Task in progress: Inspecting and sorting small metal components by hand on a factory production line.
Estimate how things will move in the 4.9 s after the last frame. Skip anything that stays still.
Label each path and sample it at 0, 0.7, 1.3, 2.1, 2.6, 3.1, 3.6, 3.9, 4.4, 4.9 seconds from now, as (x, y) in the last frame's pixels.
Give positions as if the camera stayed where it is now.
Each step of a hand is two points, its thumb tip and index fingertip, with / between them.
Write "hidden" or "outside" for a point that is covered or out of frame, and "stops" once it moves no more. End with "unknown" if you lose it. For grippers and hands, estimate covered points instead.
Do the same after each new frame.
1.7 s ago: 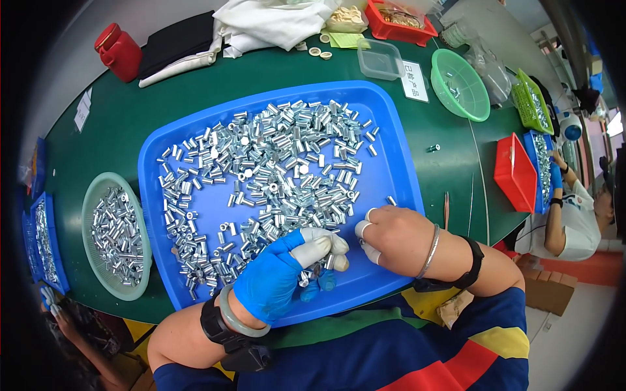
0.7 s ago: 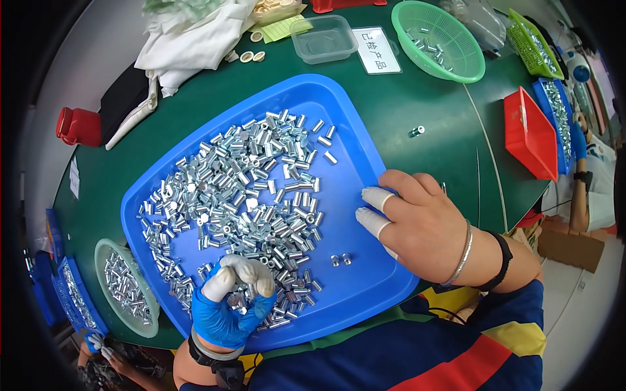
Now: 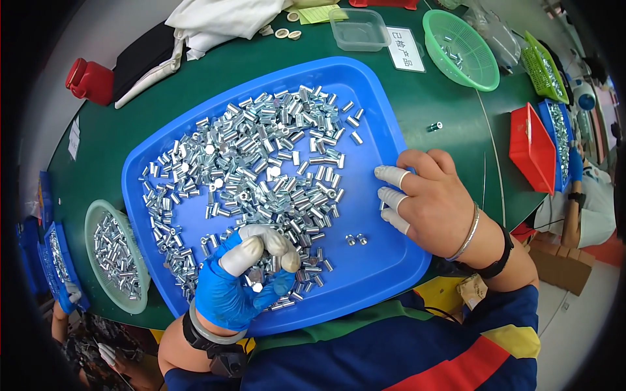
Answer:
silver rivet nut: (382, 205) (376, 233) (369, 240) (369, 240) hidden hidden hidden hidden hidden hidden
right hand: (394, 213)/(386, 201) (388, 238)/(387, 226) (372, 211)/(369, 199) (375, 229)/(369, 222) (369, 202)/(349, 196) (360, 197)/(356, 190) (379, 215)/(365, 206) (379, 229)/(368, 223) (386, 246)/(383, 240) (397, 242)/(393, 234)

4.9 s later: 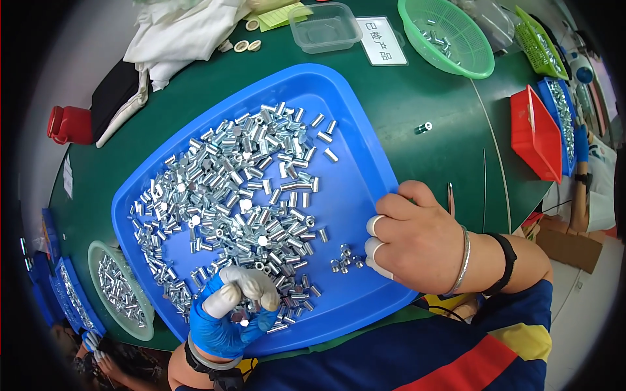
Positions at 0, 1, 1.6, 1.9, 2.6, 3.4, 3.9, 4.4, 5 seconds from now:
silver rivet nut: (324, 235) (324, 235) (324, 235) (324, 235) (320, 223) (320, 217) (320, 217) hidden hidden
left hand: (226, 291)/(251, 295) (224, 289)/(250, 292) (220, 291)/(247, 293) (224, 295)/(250, 301) (232, 295)/(261, 303) (227, 295)/(258, 303) (226, 293)/(255, 300) (228, 297)/(260, 303) (224, 296)/(253, 301)
right hand: (388, 260)/(383, 253) (376, 273)/(352, 251) (385, 276)/(363, 243) (381, 251)/(354, 231) (352, 231)/(328, 213) (371, 251)/(342, 248) (358, 222)/(334, 209) (358, 224)/(339, 215) (367, 242)/(356, 232)

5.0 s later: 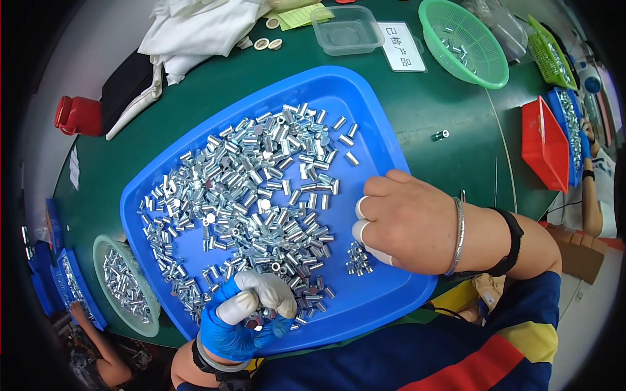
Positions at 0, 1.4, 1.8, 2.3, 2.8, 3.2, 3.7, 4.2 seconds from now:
handful of silver rivet nuts: (259, 319) hidden hidden (259, 322) (258, 322) (254, 315) (252, 316) (237, 318)
right hand: (381, 246)/(371, 236) (373, 219)/(349, 207) (382, 207)/(356, 193) (382, 213)/(350, 206) (389, 245)/(356, 241) (399, 219)/(358, 204) (401, 244)/(363, 229) (403, 256)/(371, 226)

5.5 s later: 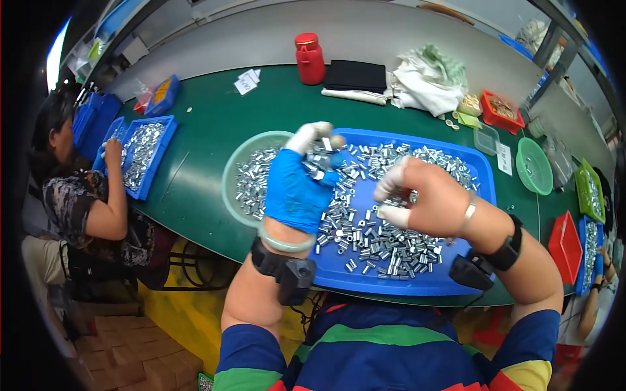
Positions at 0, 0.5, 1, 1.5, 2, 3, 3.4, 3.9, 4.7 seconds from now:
left hand: (312, 132)/(328, 130) (229, 147)/(243, 143) (350, 203)/(359, 182) (403, 258)/(412, 241) (388, 265)/(399, 245) (393, 261)/(398, 251) (397, 266)/(399, 256) (393, 269)/(399, 254) (395, 269)/(405, 253)
right hand: (382, 216)/(381, 201) (298, 174)/(302, 160) (472, 245)/(468, 229) (432, 268)/(429, 252) (417, 267)/(416, 255) (412, 264)/(409, 256) (414, 269)/(410, 259) (424, 265)/(426, 256) (417, 267)/(421, 259)

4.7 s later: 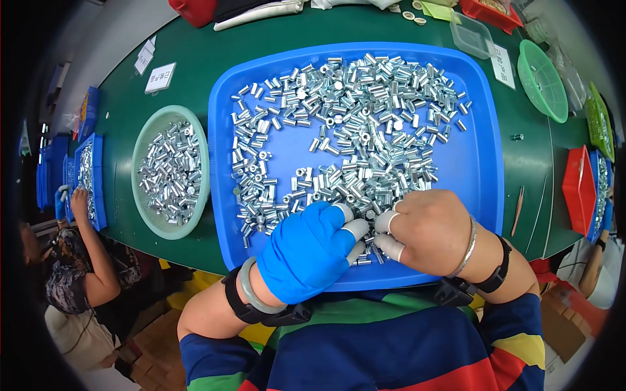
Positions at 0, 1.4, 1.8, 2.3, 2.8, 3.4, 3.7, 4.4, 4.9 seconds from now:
small handful of silver rivet nuts: hidden (346, 251) (331, 233) (394, 251) (371, 238) (338, 219) (342, 219) (356, 244) (343, 237)
few silver rivet nuts: hidden hidden hidden hidden hidden hidden (380, 229) (407, 255) hidden
left hand: (354, 246)/(364, 227) (360, 262)/(363, 246) (360, 243)/(366, 231) (391, 259)/(398, 252) (344, 173)/(381, 196) (339, 183)/(361, 202) (347, 186)/(367, 202) (372, 209)/(393, 234) (354, 195)/(365, 240)
right hand: (384, 242)/(388, 231) (409, 243)/(404, 231) (397, 246)/(392, 239) (413, 260)/(406, 246) (358, 277)/(335, 271) (412, 260)/(413, 256) (407, 254)/(404, 250) (407, 264)/(398, 251) (445, 237)/(444, 224)

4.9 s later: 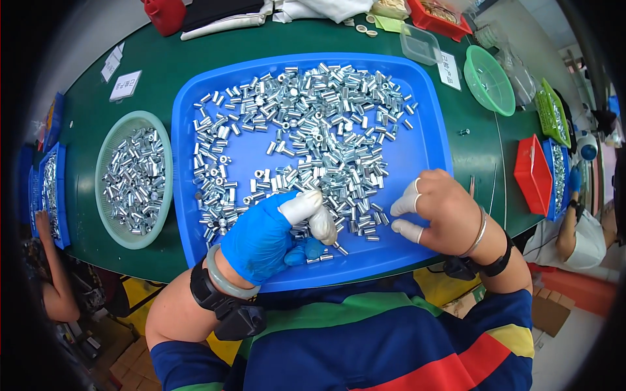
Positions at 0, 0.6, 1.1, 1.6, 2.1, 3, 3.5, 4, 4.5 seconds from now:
small handful of silver rivet nuts: (303, 231) (300, 233) (302, 233) (314, 237) (318, 242) (312, 240) (311, 242) (317, 241) (312, 237)
few silver rivet nuts: (379, 218) (379, 218) (385, 218) (392, 243) hidden hidden hidden hidden hidden
few silver rivet nuts: hidden hidden hidden hidden hidden (382, 207) (380, 213) (377, 238) hidden
left hand: (310, 190)/(324, 232) (310, 196)/(321, 236) (315, 201)/(327, 233) (326, 208)/(344, 229) (327, 205)/(352, 237) (327, 206)/(342, 227) (329, 207)/(346, 227) (331, 207)/(352, 220) (322, 202)/(344, 222)
right hand: (402, 227)/(399, 214) (391, 242)/(395, 234) (396, 220)/(399, 216) (394, 248)/(392, 239) (371, 243)/(367, 222) (391, 217)/(393, 209) (395, 214)/(392, 207) (379, 243)/(373, 233) (379, 208)/(376, 183)

